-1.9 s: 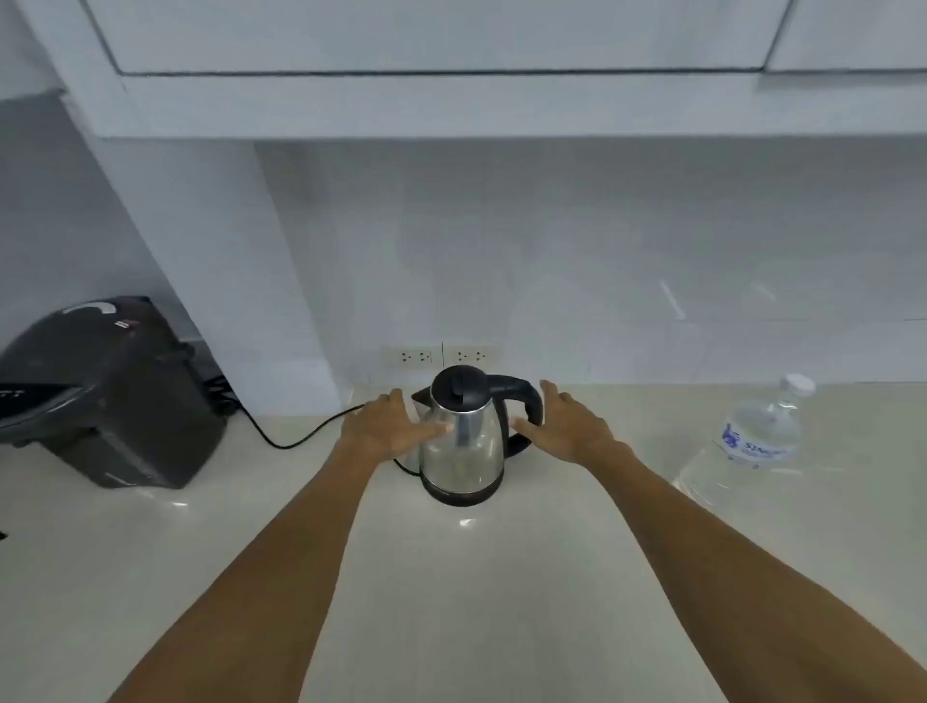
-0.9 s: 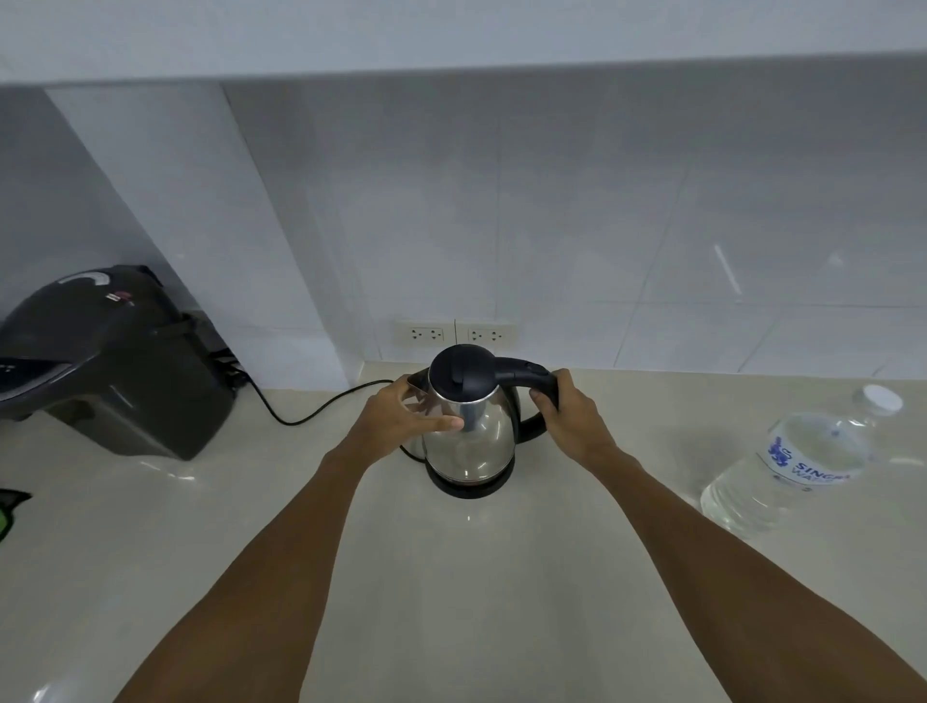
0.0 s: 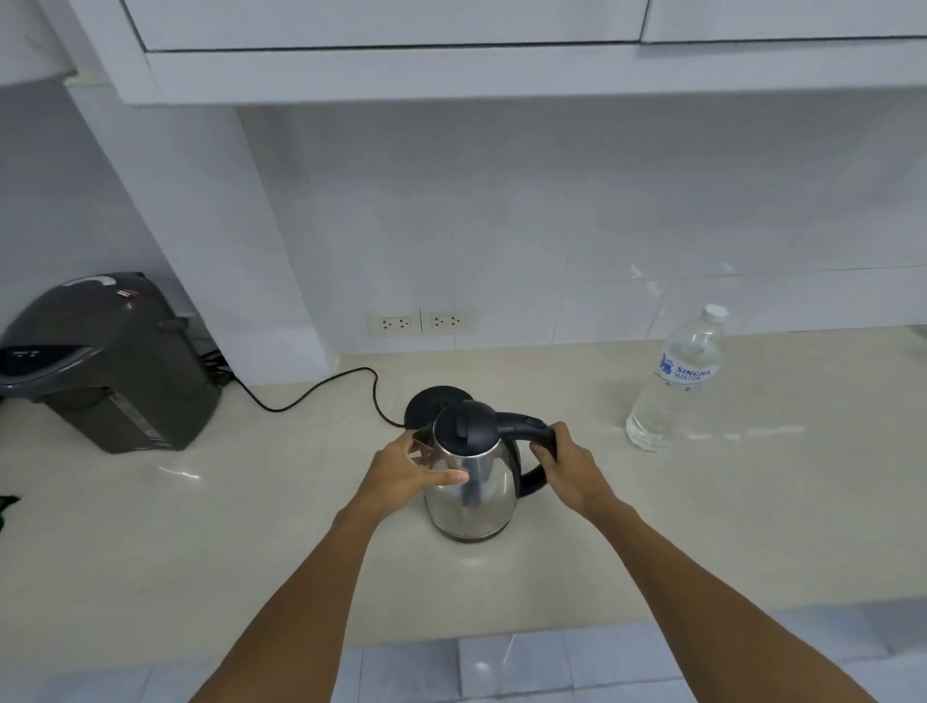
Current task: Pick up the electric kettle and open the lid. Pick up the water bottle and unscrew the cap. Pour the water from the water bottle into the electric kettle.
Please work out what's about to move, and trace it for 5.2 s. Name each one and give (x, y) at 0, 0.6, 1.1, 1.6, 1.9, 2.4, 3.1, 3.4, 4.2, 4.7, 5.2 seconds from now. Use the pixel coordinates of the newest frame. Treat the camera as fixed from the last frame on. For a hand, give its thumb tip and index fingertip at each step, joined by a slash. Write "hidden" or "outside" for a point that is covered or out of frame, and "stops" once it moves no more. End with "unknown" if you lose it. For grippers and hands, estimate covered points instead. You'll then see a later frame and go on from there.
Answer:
steel electric kettle: (471, 474) (488, 470) (493, 474) (462, 466) (475, 472) stops
clear plastic water bottle: (678, 380) (678, 380) (678, 380) (678, 380) (678, 380) (678, 380) (676, 380) (685, 409) (531, 523) (419, 529) (360, 533)
white bottle cap: (714, 313) (714, 313) (714, 313) (714, 313) (714, 313) (714, 313) (715, 309) (718, 324) (583, 395) (571, 345) (590, 353)
left hand: (467, 479)/(444, 445) (510, 451)/(459, 426) (502, 450)/(461, 406) (561, 441)/(571, 395) (581, 449)/(585, 403) (687, 440)/(674, 383) (702, 398)/(665, 363) (711, 429)/(677, 396) (578, 535)/(542, 457) (461, 520)/(449, 457) (406, 531)/(396, 479)
right hand: (537, 444)/(544, 444) (540, 443)/(546, 441) (540, 443)/(548, 443) (559, 459)/(558, 448) (593, 465)/(604, 450) (728, 396)/(747, 372) (690, 307)/(714, 312) (694, 318)/(730, 327) (586, 411)/(568, 407) (574, 358)/(551, 352) (589, 367)/(570, 358)

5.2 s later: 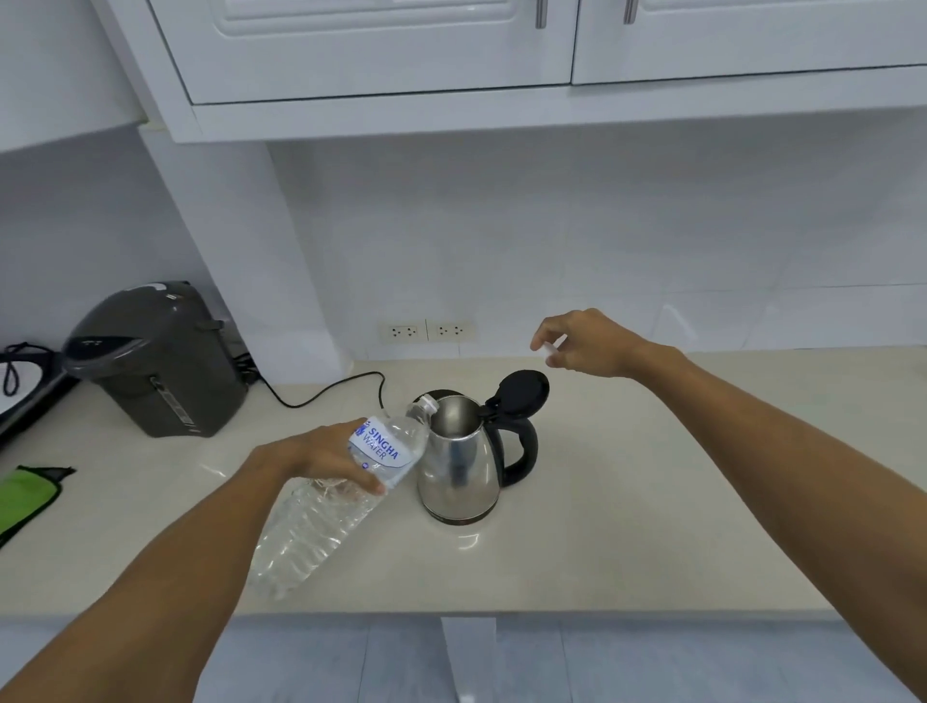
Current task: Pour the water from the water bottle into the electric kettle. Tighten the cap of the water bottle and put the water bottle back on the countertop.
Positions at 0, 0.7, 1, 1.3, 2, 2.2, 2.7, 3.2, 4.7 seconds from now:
clear plastic water bottle: (345, 496) (342, 492) (340, 491) (340, 490) (340, 493) (338, 493) (340, 492) (378, 486) (473, 517)
white bottle cap: (553, 346) (548, 357) (549, 359) (552, 365) (551, 365) (547, 365) (530, 364) (446, 377) hidden
left hand: (384, 495)/(381, 454) (373, 496)/(382, 457) (373, 497)/(382, 458) (376, 497)/(384, 456) (377, 502)/(386, 459) (374, 500)/(385, 457) (378, 494)/(384, 453) (414, 484)/(410, 427) (513, 524)/(509, 447)
right hand: (551, 359)/(536, 351) (549, 363)/(536, 358) (551, 365)/(538, 360) (556, 373)/(543, 365) (554, 370)/(542, 364) (551, 370)/(539, 364) (529, 370)/(522, 362) (448, 383)/(446, 378) (516, 380)/(554, 397)

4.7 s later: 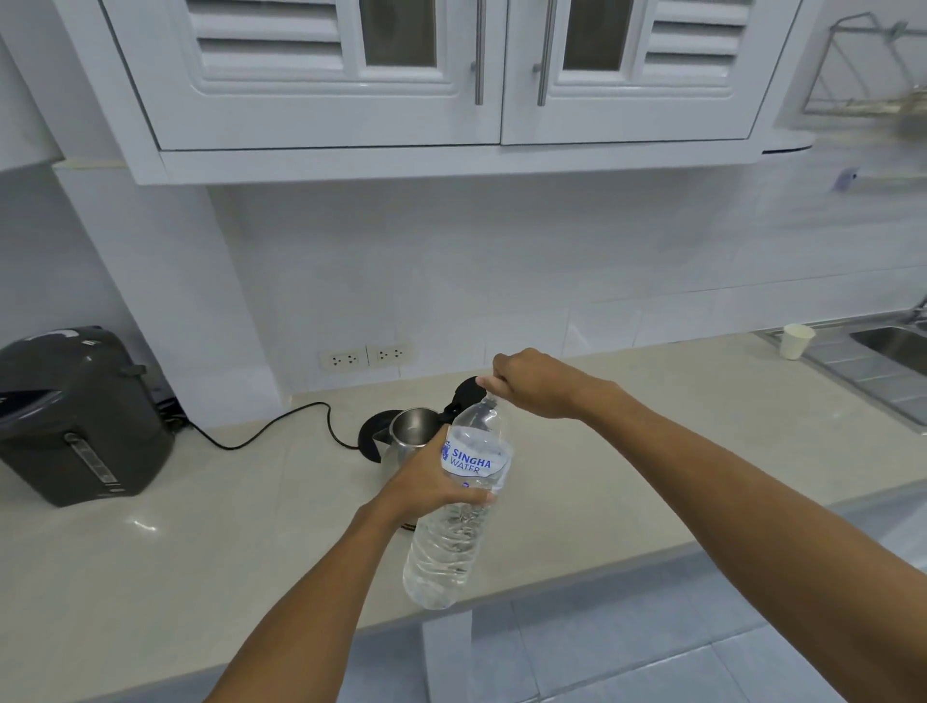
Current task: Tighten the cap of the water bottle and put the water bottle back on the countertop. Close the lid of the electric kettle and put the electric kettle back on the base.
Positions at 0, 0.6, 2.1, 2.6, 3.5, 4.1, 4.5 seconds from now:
steel electric kettle: (408, 441) (408, 441) (408, 441) (420, 458) (414, 462) (416, 462) (411, 440)
clear plastic water bottle: (459, 502) (528, 486) (577, 397) stops
left hand: (493, 500)/(478, 439) (560, 491)/(536, 439) (544, 452)/(522, 427) (410, 458)/(362, 420) (409, 458)/(388, 433) (407, 477)/(388, 443) (398, 451)/(380, 425)
right hand: (483, 377)/(514, 389) (542, 375)/(566, 400) (545, 407)/(574, 415) (450, 384)/(462, 379) (409, 417)/(423, 407) (464, 458)/(470, 429) (463, 413)/(466, 405)

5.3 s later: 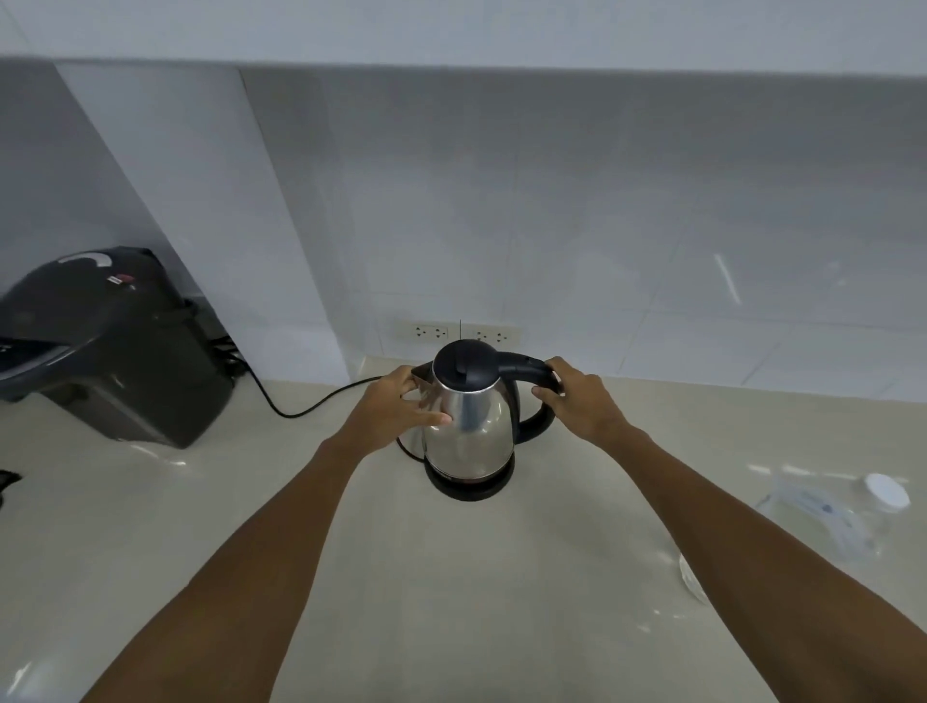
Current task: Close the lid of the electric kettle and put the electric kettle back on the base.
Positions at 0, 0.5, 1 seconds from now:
right hand: (537, 387)/(542, 376) (537, 399)/(545, 389) (556, 380)/(545, 392)

